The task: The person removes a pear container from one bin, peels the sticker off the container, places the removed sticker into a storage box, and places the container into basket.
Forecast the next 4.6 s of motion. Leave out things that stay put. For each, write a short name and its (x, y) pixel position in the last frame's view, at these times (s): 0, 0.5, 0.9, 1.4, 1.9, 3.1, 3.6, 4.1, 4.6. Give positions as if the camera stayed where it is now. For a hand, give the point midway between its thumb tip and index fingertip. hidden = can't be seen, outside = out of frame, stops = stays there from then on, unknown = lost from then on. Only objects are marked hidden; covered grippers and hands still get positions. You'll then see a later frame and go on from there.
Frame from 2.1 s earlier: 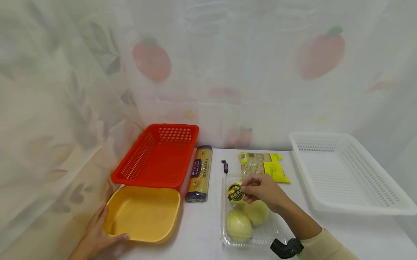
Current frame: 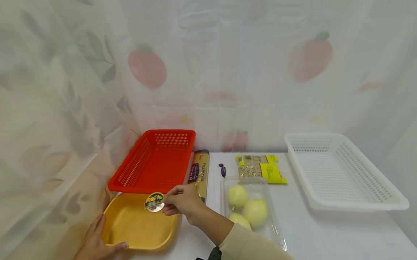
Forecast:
round black and gold sticker: (155, 202) (143, 213) (136, 216) (137, 217) (137, 219) (139, 233) stops
right hand: (158, 200) (146, 212) (139, 216) (139, 216) (139, 217) (138, 228) (136, 226) (130, 224) (132, 221)

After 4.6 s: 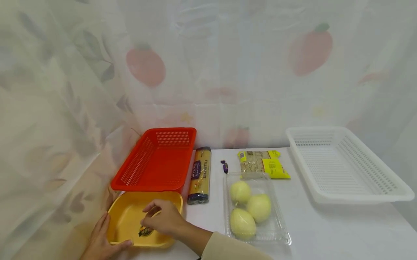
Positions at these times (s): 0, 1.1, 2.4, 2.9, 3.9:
right hand: (136, 219) (174, 208) (244, 194) (260, 190) (265, 193)

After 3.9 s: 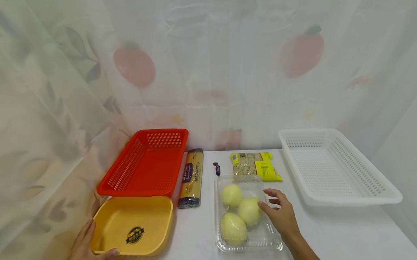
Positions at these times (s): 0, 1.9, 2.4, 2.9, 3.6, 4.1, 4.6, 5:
left hand: (96, 234) (97, 235) (95, 234) (99, 226) (126, 222) (150, 219) (174, 216) (186, 213)

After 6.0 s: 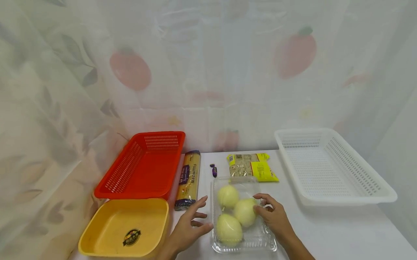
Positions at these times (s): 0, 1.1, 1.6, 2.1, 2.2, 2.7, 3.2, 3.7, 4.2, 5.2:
clear plastic container of pears: (241, 213) (241, 213) (241, 214) (241, 214) (241, 214) (241, 213) (237, 210) (228, 203) (217, 194) (185, 175)
left hand: (205, 211) (220, 208) (220, 209) (220, 208) (220, 208) (219, 206) (215, 203) (206, 196) (194, 188) (165, 167)
right hand: (249, 203) (249, 203) (249, 203) (249, 203) (249, 203) (248, 200) (246, 198) (237, 192) (226, 185) (196, 165)

